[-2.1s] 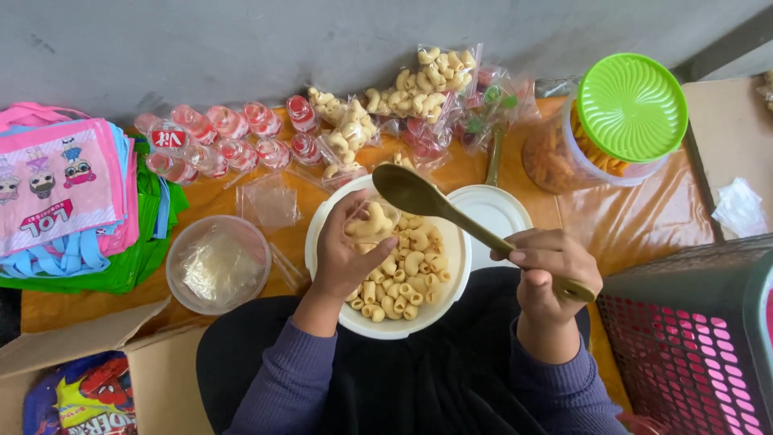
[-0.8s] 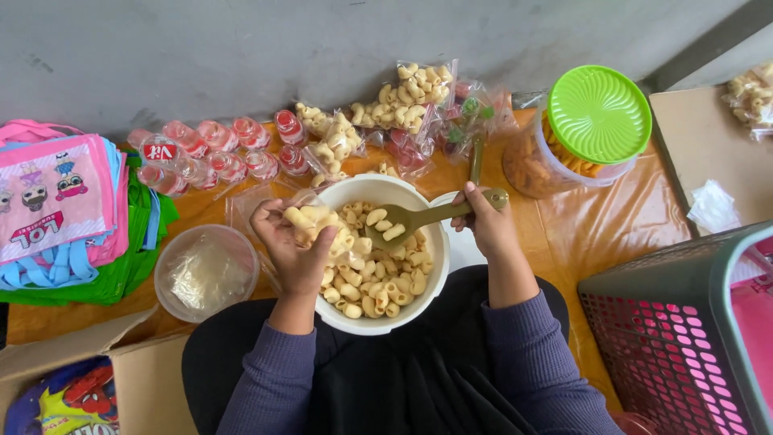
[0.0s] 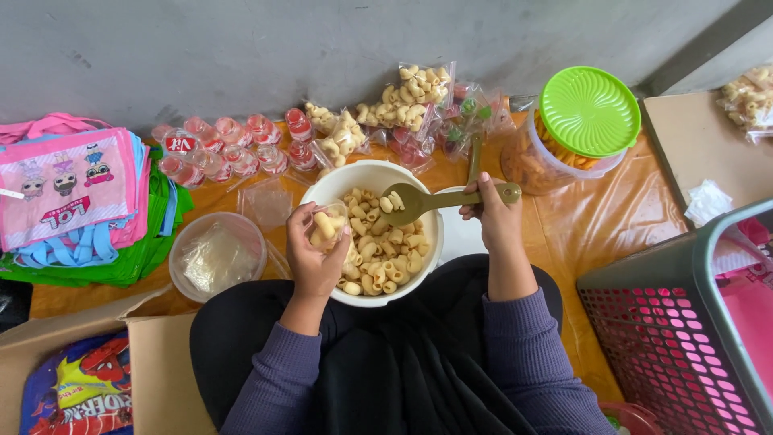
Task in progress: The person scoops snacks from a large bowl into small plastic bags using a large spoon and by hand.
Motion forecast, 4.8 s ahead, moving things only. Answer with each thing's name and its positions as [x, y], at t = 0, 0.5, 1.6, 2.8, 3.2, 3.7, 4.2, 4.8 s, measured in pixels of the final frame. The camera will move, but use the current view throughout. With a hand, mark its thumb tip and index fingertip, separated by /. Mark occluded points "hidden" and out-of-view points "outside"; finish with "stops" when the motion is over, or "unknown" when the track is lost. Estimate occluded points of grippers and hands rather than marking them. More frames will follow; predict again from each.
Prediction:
large olive-green spoon: [443, 201] [440, 198] [408, 226] [437, 215] [443, 209] [395, 208] [395, 225] [384, 206]
small clear plastic bag of snacks: [330, 230] [332, 230] [319, 228] [321, 233] [321, 230] [328, 226] [330, 233] [370, 236]
left hand: [345, 230]/[312, 205] [347, 229]/[313, 204] [325, 219]/[303, 203] [337, 228]/[306, 203] [341, 231]/[305, 203] [351, 233]/[314, 200] [351, 235]/[329, 213] [398, 276]/[378, 234]
right hand: [484, 172]/[469, 189] [488, 172]/[473, 185] [417, 207]/[414, 217] [478, 184]/[462, 200] [497, 184]/[474, 199] [420, 239]/[420, 224] [394, 239]/[393, 212] [393, 229]/[392, 223]

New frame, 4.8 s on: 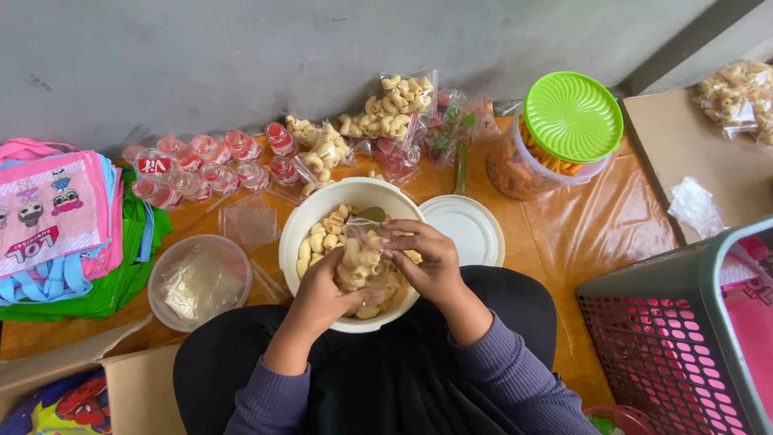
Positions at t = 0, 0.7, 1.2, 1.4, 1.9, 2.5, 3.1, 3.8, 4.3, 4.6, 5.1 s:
small clear plastic bag of snacks: [360, 257] [357, 252] [351, 271] [346, 268] [348, 271] [339, 264] [349, 276] [343, 268] [345, 266] [351, 262] [356, 265]
left hand: [391, 297]/[368, 254] [380, 281]/[356, 237] [375, 287]/[360, 240] [366, 280]/[353, 234] [358, 273]/[349, 228] [352, 259]/[345, 242] [360, 260]/[355, 246] [348, 252]/[341, 245] [345, 251]/[338, 245] [373, 282]/[344, 236] [369, 272]/[360, 249]
right hand: [383, 250]/[382, 244] [381, 237]/[374, 236] [366, 264]/[359, 262] [351, 282]/[350, 262] [352, 283]/[349, 249] [362, 249]/[361, 246] [354, 262]/[347, 253] [361, 258]/[364, 246] [365, 248]/[368, 244] [374, 241]/[375, 237] [362, 264]/[364, 246]

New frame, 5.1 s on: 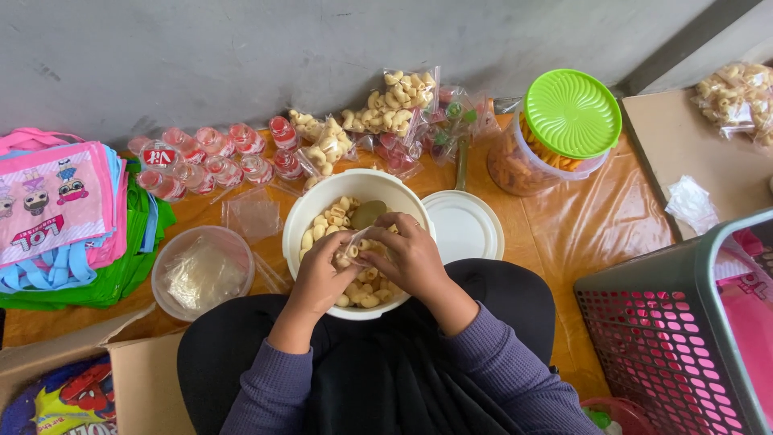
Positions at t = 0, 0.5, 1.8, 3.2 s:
left hand: [371, 261]/[362, 238] [356, 246]/[351, 235] [348, 237]/[350, 236] [335, 232]/[339, 230]
right hand: [364, 252]/[366, 235] [370, 242]/[376, 213] [368, 233]/[370, 231] [365, 235]/[372, 234]

